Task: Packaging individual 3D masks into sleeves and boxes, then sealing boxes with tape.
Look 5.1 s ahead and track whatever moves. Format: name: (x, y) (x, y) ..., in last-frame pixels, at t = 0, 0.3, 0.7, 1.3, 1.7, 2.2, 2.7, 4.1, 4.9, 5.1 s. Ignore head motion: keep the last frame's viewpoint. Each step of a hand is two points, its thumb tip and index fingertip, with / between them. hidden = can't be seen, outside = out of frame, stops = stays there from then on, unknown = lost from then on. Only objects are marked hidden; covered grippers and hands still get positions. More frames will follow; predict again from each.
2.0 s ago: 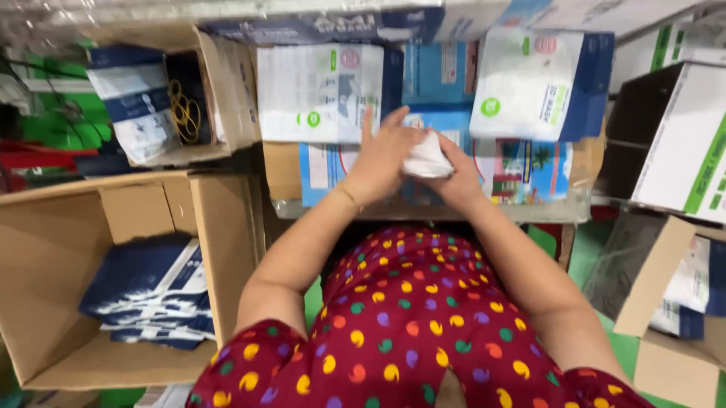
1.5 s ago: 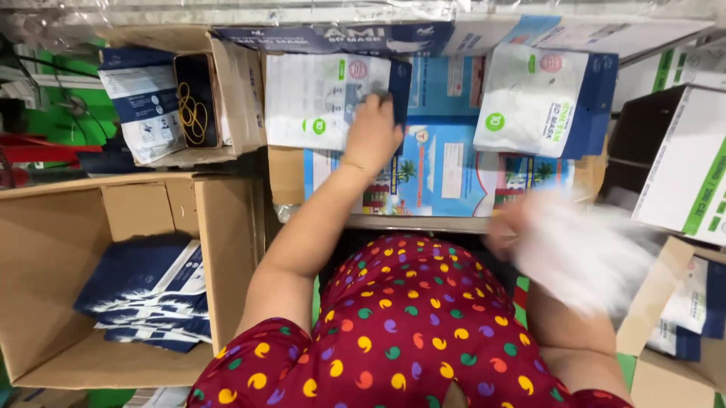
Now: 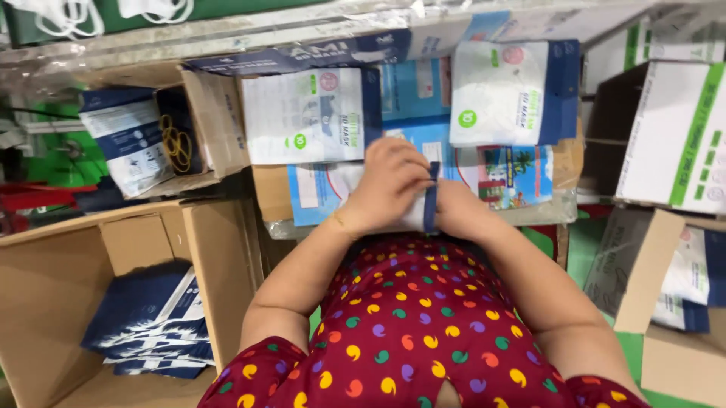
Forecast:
white and navy mask pouch: (403, 211) (418, 203) (435, 197) (532, 122) (567, 241) (687, 300) (722, 300) (705, 321) stops
pile of filled mask pouches: (514, 93) (514, 93) (514, 93) (515, 139) (540, 243) (671, 301) hidden hidden hidden hidden
stack of white masks: hidden outside outside outside hidden hidden hidden (400, 119) (417, 160) (428, 166)
left hand: (419, 173)/(420, 167) (415, 172)/(413, 160) (426, 161)/(426, 145) (472, 152)/(472, 78) (508, 264)/(542, 212) (505, 198)/(519, 182) (508, 203)/(520, 187) (396, 152)/(403, 135) (405, 164)/(417, 118) (423, 175)/(439, 127)
right hand: (427, 204)/(421, 195) (428, 188)/(432, 164) (454, 185)/(456, 178) (521, 153)/(598, 101) (617, 232)/(611, 233) outside (660, 284)/(708, 279) (446, 145)/(484, 80) (419, 172)/(423, 135) (428, 173)/(427, 150)

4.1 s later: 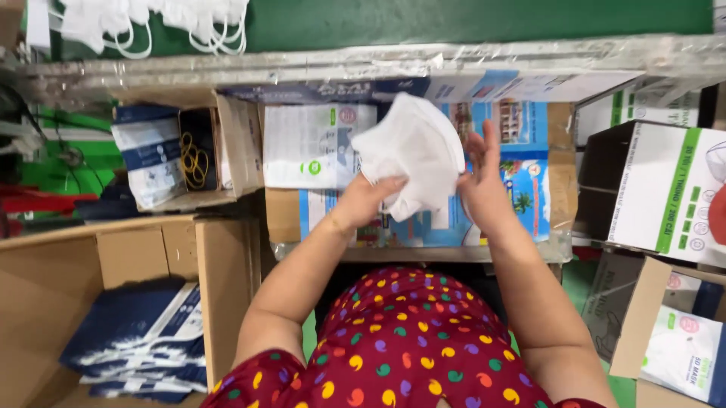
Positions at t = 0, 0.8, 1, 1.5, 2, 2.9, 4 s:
stack of white masks: (413, 153) (423, 190) (434, 196) (464, 174) (448, 184) (433, 199) hidden
white and navy mask pouch: (320, 145) (320, 145) (320, 145) (320, 145) (322, 144) (405, 223) (495, 155)
left hand: (401, 182)/(408, 167) (407, 195)/(422, 153) (424, 206)/(441, 163) (378, 158)/(375, 143) (368, 140)/(362, 136) (408, 171)/(407, 169) (367, 90)/(352, 60)
right hand: (448, 179)/(484, 125) (420, 203)/(425, 169) (428, 204)/(428, 183) (469, 187)/(471, 165) (452, 202)/(448, 182) (431, 216)/(428, 199) (526, 156)/(524, 158)

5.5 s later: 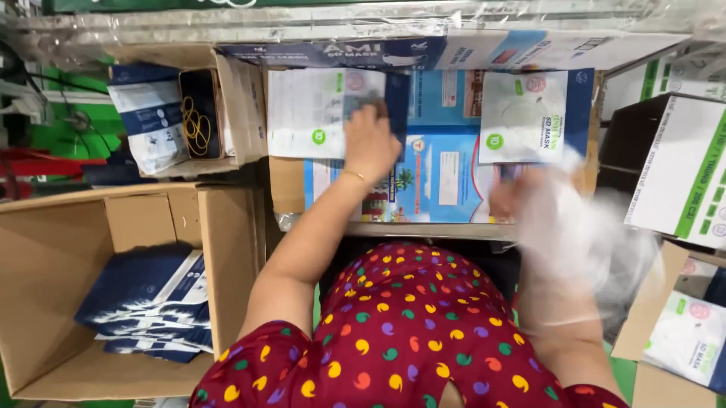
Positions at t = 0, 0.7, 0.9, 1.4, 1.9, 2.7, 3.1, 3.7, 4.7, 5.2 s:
stack of white masks: (573, 238) (455, 152) (475, 177) (481, 224) (491, 210) (453, 167) (469, 184) (415, 146) hidden hidden
single white mask: hidden (616, 252) (616, 252) (616, 252) (583, 237) hidden hidden hidden hidden hidden
white and navy mask pouch: (338, 113) (338, 113) (353, 116) (359, 113) (359, 113) (359, 113) (357, 107) (360, 115) (410, 167) (422, 192)
left hand: (386, 136)/(381, 124) (395, 131)/(395, 118) (407, 134)/(401, 114) (475, 226)/(473, 209) (475, 210)/(475, 197) (418, 172)/(423, 123) (394, 121)/(392, 103) (411, 159)/(402, 150) (402, 128)/(399, 129) (437, 172)/(432, 166)
right hand: (469, 189)/(467, 174) (463, 170)/(459, 147) (481, 193)/(480, 171) (485, 233)/(494, 208) (571, 238)/(565, 239) (451, 182)/(459, 162) (485, 203)/(479, 197) (425, 155)/(430, 142) (431, 180)/(424, 166) (441, 175)/(437, 171)

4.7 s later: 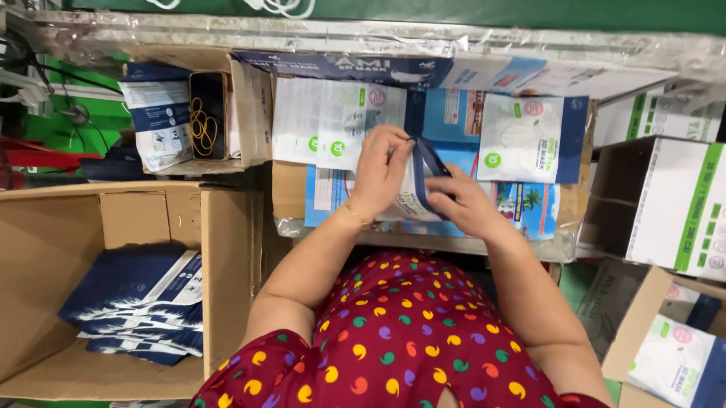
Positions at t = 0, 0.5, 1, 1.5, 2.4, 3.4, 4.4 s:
white and navy mask pouch: (413, 184) (422, 208) (530, 130) (535, 136) stops
stack of white masks: hidden hidden outside outside (416, 179) (430, 189) (440, 161)
white and navy mask pouch: (363, 122) (363, 122) (363, 122) (363, 122) (363, 122) (360, 122) (411, 195)
left hand: (408, 145)/(405, 147) (438, 190)/(435, 184) (385, 172)/(385, 158) outside (410, 207)/(412, 145) (403, 134)/(400, 123) (414, 148)/(410, 146)
right hand: (432, 197)/(426, 183) (440, 192)/(437, 188) (562, 133)/(570, 121) (407, 210)/(406, 185) (418, 202)/(436, 163) (449, 207)/(433, 183) (435, 190)/(435, 168)

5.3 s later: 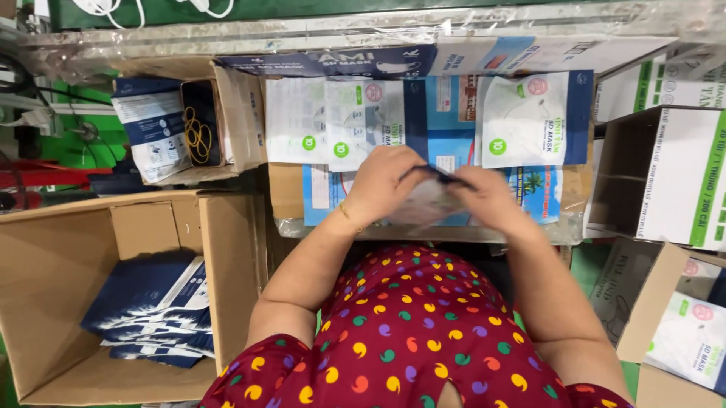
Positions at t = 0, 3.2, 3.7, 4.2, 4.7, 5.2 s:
white and navy mask pouch: (424, 198) (520, 123) stops
stack of white masks: hidden outside outside outside (418, 165) (418, 184)
left hand: (422, 178)/(422, 170) (350, 119)/(339, 91) unknown

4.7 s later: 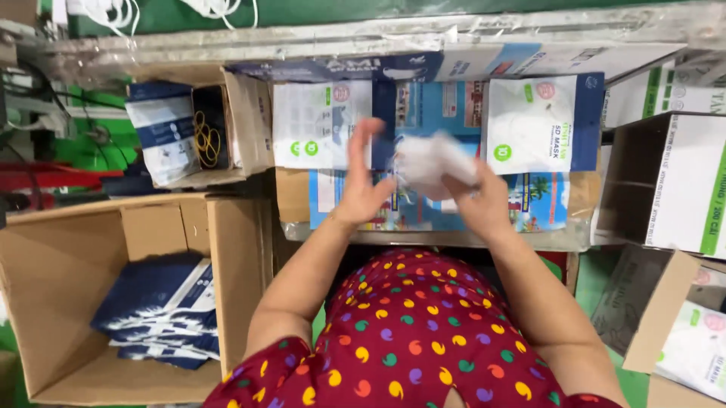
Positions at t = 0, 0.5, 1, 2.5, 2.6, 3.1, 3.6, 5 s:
stack of white masks: (433, 164) (433, 184) (456, 172) hidden hidden hidden hidden hidden
white and navy mask pouch: (338, 125) (338, 125) (330, 122) (416, 192) (418, 202) (440, 203) (540, 122) (531, 125)
stack of white masks: hidden hidden hidden (229, 6) (229, 6) (229, 6) outside (585, 312)
left hand: (406, 186)/(377, 126) (418, 196)/(434, 163) (371, 130)/(369, 120) (395, 157)/(392, 159) (411, 177)/(406, 168) (408, 169)/(407, 158) outside (391, 140)/(395, 114)
right hand: (444, 182)/(456, 154) (432, 198)/(428, 180) (463, 195)/(463, 171) (424, 215)/(425, 195) (427, 213)/(431, 194) (482, 189)/(484, 179) (512, 142)/(535, 104) (487, 232)/(477, 218)

